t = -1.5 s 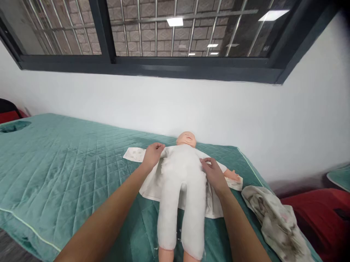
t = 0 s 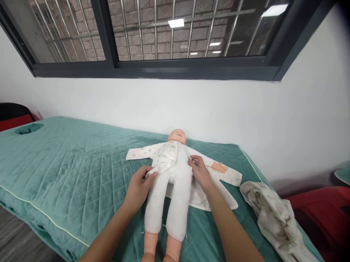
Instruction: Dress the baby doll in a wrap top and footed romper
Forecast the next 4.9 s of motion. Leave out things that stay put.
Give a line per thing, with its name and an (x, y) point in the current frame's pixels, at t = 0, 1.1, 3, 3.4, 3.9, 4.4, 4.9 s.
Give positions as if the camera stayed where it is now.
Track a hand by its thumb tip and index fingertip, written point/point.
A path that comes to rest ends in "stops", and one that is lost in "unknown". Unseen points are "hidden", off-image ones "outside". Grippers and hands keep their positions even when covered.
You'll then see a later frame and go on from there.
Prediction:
white printed baby top: (178, 167) (180, 167) (174, 160) (177, 166) (177, 166) (176, 166) (169, 164)
left hand: (156, 172)/(155, 174) (175, 184)/(171, 191) (207, 166)/(207, 162) (188, 143)/(189, 146) (183, 142)/(185, 142) (173, 140)/(176, 138) (144, 180)/(148, 176)
right hand: (189, 159)/(190, 157) (192, 162)/(191, 159) (222, 153)/(222, 156) (190, 160)/(189, 154) (188, 164)/(190, 170) (183, 166)/(181, 166) (183, 172)/(182, 158)

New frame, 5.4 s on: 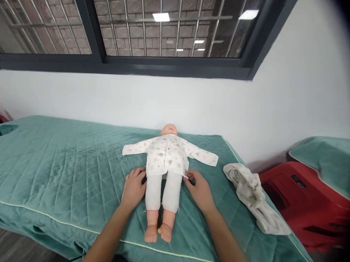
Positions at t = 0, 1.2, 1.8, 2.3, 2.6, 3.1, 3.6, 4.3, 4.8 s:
white printed baby top: (168, 154) (163, 153) (169, 144) (170, 142) (171, 142) (172, 145) (170, 145) (173, 150) (164, 158)
baby doll: (166, 166) (166, 166) (171, 158) stops
left hand: (147, 179)/(150, 175) (154, 147)/(162, 149) (156, 139)/(162, 140) (130, 141)/(131, 139) (127, 142)/(129, 140) (132, 142)/(128, 139) (167, 168)/(168, 158) (140, 157)/(137, 157) (144, 175)/(143, 172)
right hand: (186, 178)/(186, 174) (185, 151)/(183, 150) (188, 147)/(184, 146) (200, 146)/(201, 146) (203, 149)/(205, 148) (210, 148)/(220, 144) (176, 167)/(178, 160) (209, 180)/(209, 179) (248, 197)/(255, 187)

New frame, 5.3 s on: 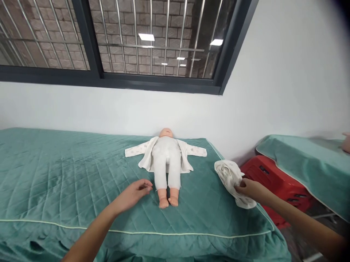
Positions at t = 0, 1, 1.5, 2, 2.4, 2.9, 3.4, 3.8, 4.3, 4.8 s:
white printed baby pants: (233, 181) (161, 174) (156, 188) (155, 187) (160, 191) (164, 188) (161, 191) (164, 202) (169, 216) (167, 211)
left hand: (152, 187)/(153, 188) (164, 140)/(159, 145) unknown
right hand: (234, 186)/(241, 189) (168, 144)/(167, 148) (156, 179)/(157, 177) (155, 174)/(152, 169) (163, 158)/(156, 157) (165, 156)/(159, 156) (163, 172)/(159, 166) (171, 186)/(167, 182) (178, 196)/(174, 194) (183, 192)/(180, 185)

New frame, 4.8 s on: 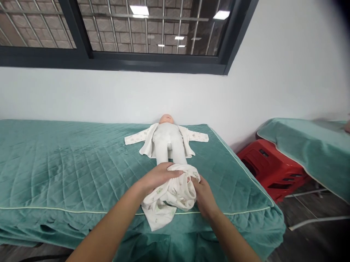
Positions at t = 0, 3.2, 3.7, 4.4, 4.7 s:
white printed baby pants: (172, 193) (172, 163) (171, 164) (168, 163) (168, 164)
left hand: (184, 171)/(184, 170) (193, 177)/(200, 178) (171, 151)/(169, 147) (163, 144)/(164, 143) (161, 143)/(161, 145)
right hand: (188, 175)/(184, 168) (196, 146)/(196, 142) (167, 148)/(170, 147) (167, 142)/(164, 139) (166, 149)/(164, 148)

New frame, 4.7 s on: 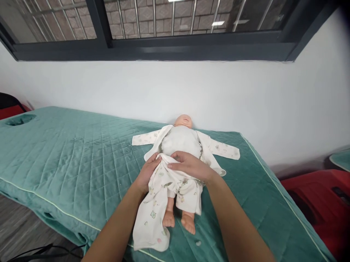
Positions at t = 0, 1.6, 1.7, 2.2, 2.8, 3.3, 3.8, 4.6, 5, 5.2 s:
white printed baby pants: (168, 188) (171, 187) (172, 184) (175, 183) (173, 193) (174, 202) (172, 206) (173, 202) (173, 200) (173, 198)
left hand: (165, 156)/(166, 157) (167, 161)/(170, 160) (169, 161)/(171, 159) (173, 170)/(175, 163) (172, 185)/(174, 175) (166, 219)/(170, 210) (160, 223)/(156, 224) (156, 201)/(157, 209) (153, 191)/(156, 194) (152, 180)/(154, 183)
right hand: (169, 167)/(169, 164) (170, 174)/(162, 166) (171, 167)/(164, 160) (171, 163)/(165, 161) (171, 177)/(173, 173) (176, 183)/(171, 182) (174, 192)/(173, 186) (169, 196)/(180, 185) (171, 193)/(178, 184) (172, 191)/(176, 184)

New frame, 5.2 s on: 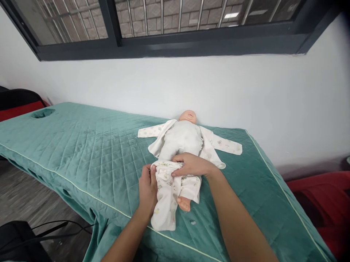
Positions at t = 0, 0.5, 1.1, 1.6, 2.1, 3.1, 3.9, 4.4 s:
white printed baby pants: (174, 186) (173, 179) (173, 175) (174, 173) (176, 172) (176, 174) (179, 178) (179, 178)
left hand: (154, 165)/(157, 169) (156, 150)/(158, 155) (162, 142)/(164, 147) (161, 142)/(163, 147) (160, 143)/(162, 148) (157, 165)/(158, 164) (164, 130)/(162, 133) (150, 131)/(147, 135)
right hand: (172, 175)/(176, 170) (175, 168)/(173, 168) (173, 161)/(166, 153) (172, 159)/(168, 153) (172, 155)/(171, 154) (176, 154)/(176, 153) (209, 143)/(212, 145) (219, 146)/(224, 146)

